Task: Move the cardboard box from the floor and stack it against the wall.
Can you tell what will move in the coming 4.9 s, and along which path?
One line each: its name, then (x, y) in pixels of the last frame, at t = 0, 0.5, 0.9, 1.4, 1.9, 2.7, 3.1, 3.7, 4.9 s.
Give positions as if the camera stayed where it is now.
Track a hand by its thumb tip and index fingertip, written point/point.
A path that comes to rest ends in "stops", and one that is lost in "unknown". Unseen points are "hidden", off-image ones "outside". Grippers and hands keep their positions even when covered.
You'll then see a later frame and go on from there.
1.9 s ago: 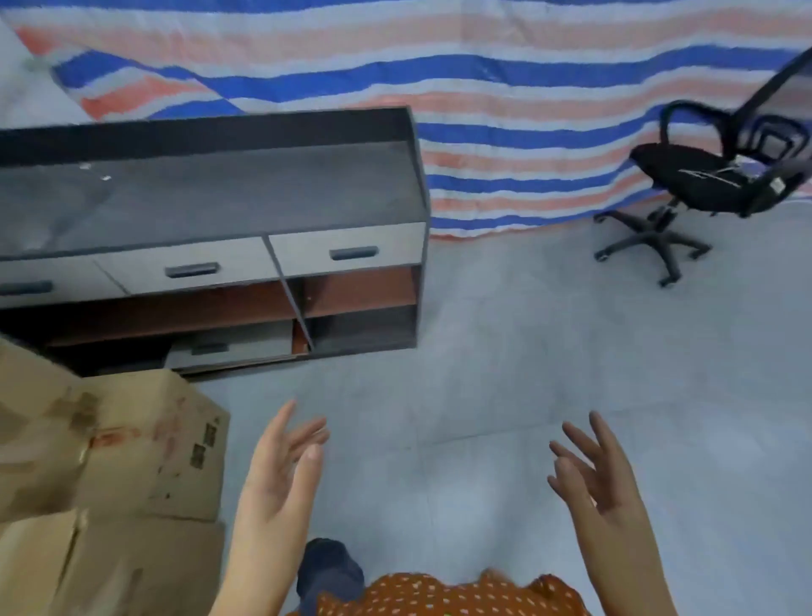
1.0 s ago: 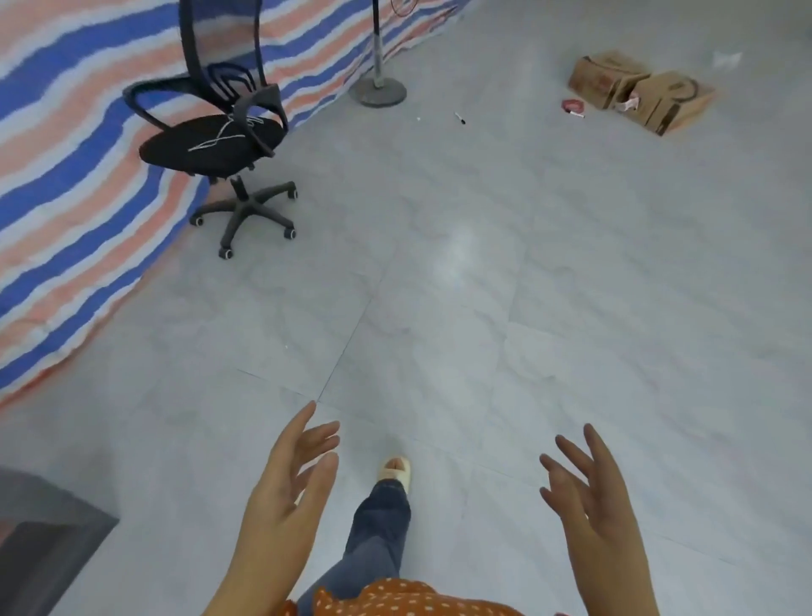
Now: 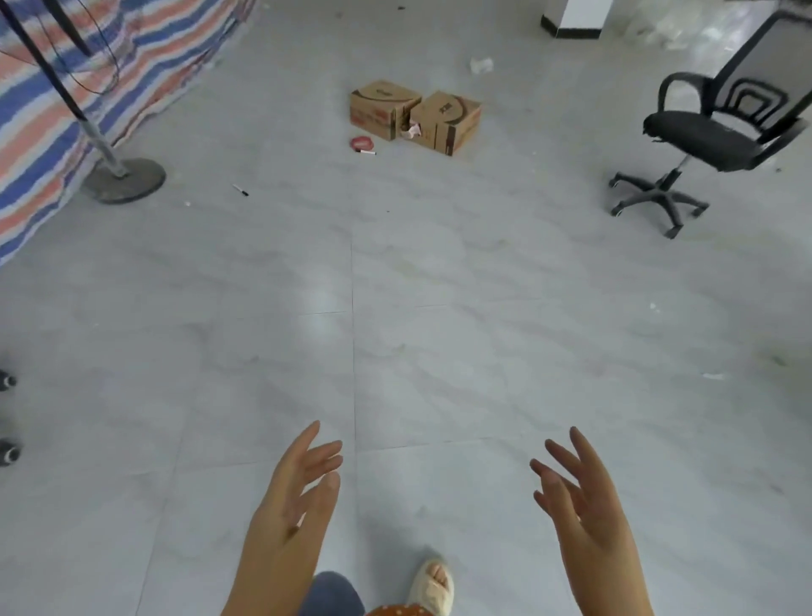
brown cardboard computer-case box with dangling pink tape: (445, 122) (445, 122) (445, 122) (445, 122) (445, 122) (445, 122) (445, 122) (445, 121) outside
left hand: (339, 470)/(332, 433) (374, 218)/(369, 197) (388, 121)/(386, 108) (431, 30)/(422, 35) (422, 1)/(416, 3) outside (429, 29)/(428, 29) (420, 108)/(415, 112) outside
right hand: (542, 481)/(568, 434) (510, 254)/(524, 221) (488, 143)/(499, 127) (501, 29)/(510, 44) (478, 30)/(485, 29) outside/(483, 0) (475, 31)/(478, 34) (454, 123)/(457, 128) outside

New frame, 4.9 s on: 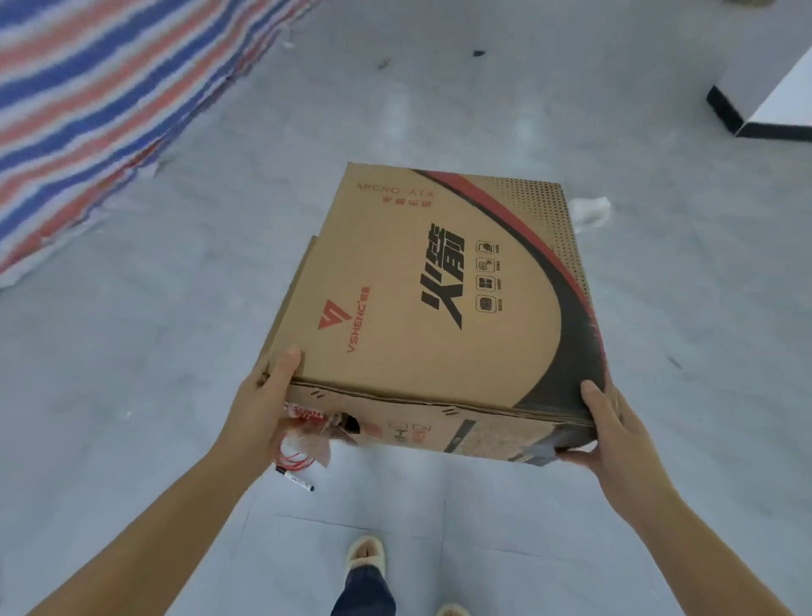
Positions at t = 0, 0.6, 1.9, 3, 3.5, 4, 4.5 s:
brown cardboard computer-case box with dangling pink tape: (438, 305) outside hidden hidden hidden hidden hidden
right hand: (580, 383)/(571, 362) outside unknown

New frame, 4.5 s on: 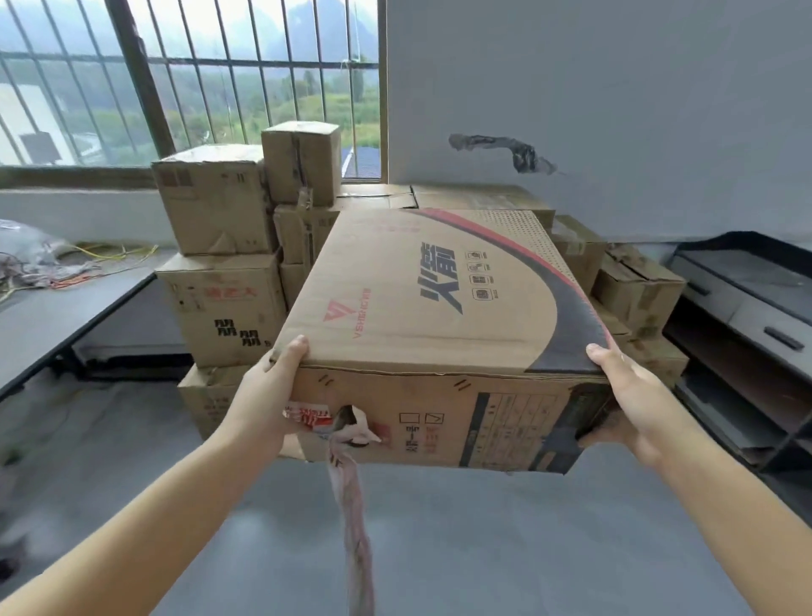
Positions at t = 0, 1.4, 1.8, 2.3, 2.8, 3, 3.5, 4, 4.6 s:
brown cardboard computer-case box with dangling pink tape: (444, 328) (402, 155) (394, 162) (395, 175) (395, 175) (395, 175) hidden hidden hidden
left hand: (302, 332)/(312, 331) (353, 137)/(355, 141) (340, 140)/(343, 144) (363, 153)/(356, 138) (400, 249)/(400, 244) (411, 257)/(407, 263) (427, 268)/(436, 270) (451, 308)/(467, 311) (469, 540)/(481, 553)
right hand: (583, 342)/(569, 339) (450, 137)/(450, 144) (440, 133)/(441, 139) (437, 158)/(444, 140) (461, 243)/(470, 249) (474, 255)/(483, 272) (470, 286)/(497, 317) (445, 376)/(455, 410) outside

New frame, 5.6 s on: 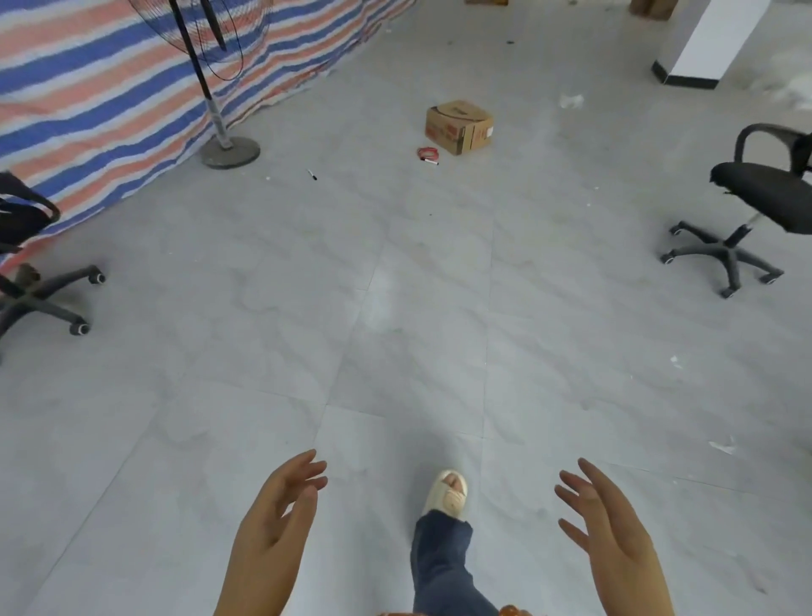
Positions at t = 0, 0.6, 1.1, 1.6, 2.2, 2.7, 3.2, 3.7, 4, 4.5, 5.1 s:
brown cardboard computer-case box with red and black arc: (459, 127) (459, 127) (459, 127) (459, 127) (459, 127) (459, 127) (459, 127) (459, 127) (459, 127) (459, 127) (457, 97)
left hand: (307, 497)/(325, 464) (410, 225)/(422, 198) (441, 100)/(445, 90) (486, 55)/(488, 50) (499, 34)/(501, 29) (500, 4)/(499, 6) (501, 3)/(498, 5) (478, 14)/(476, 14) (469, 35)/(467, 39) (456, 115)/(449, 124) (449, 87)/(450, 89)
right hand: (582, 494)/(573, 466) (545, 230)/(546, 218) (538, 126)/(538, 113) (559, 68)/(561, 73) (562, 52)/(562, 46) (556, 16)/(557, 21) outside (521, 3)/(519, 6) (502, 13)/(500, 26) (483, 110)/(484, 114) (479, 70)/(477, 80)

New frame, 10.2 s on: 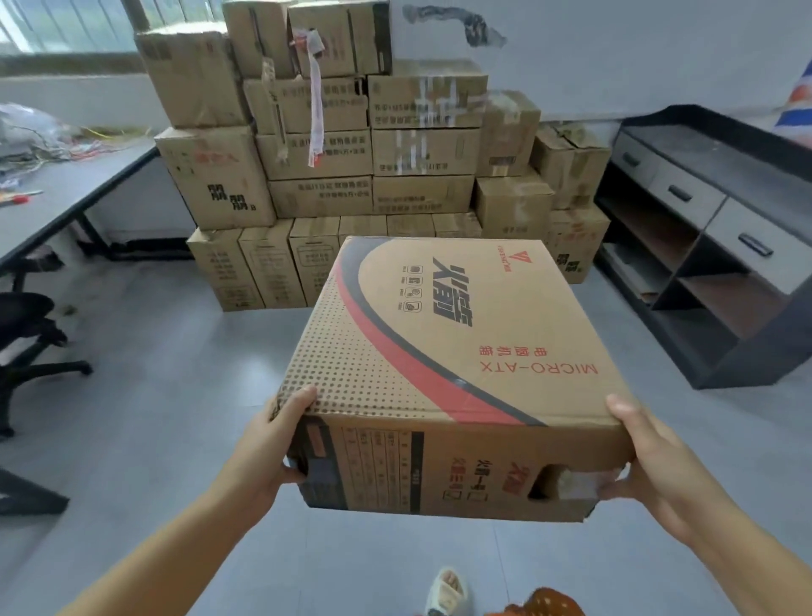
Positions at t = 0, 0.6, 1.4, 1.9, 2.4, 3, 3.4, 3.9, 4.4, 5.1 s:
brown cardboard computer-case box with red and black arc: (452, 363) (456, 163) (472, 11) (448, 17) (442, 15) (444, 8) (450, 15) (450, 15) hidden hidden
left hand: (313, 379)/(321, 375) (377, 191)/(381, 192) (416, 30)/(415, 31) (406, 9)/(403, 19) (399, 28)/(395, 2) (411, 24)/(406, 12) (438, 85)/(438, 73) (460, 131)/(463, 129) (464, 141)/(475, 137) (441, 206)/(452, 195)
right hand: (607, 386)/(583, 374) (544, 189)/(532, 190) (531, 19)/(525, 23) (494, 6)/(489, 14) (479, 6)/(479, 14) (477, 20)/(491, 3) (491, 88)/(495, 76) (505, 122)/(519, 135) (477, 156)/(494, 163) (388, 248)/(395, 246)

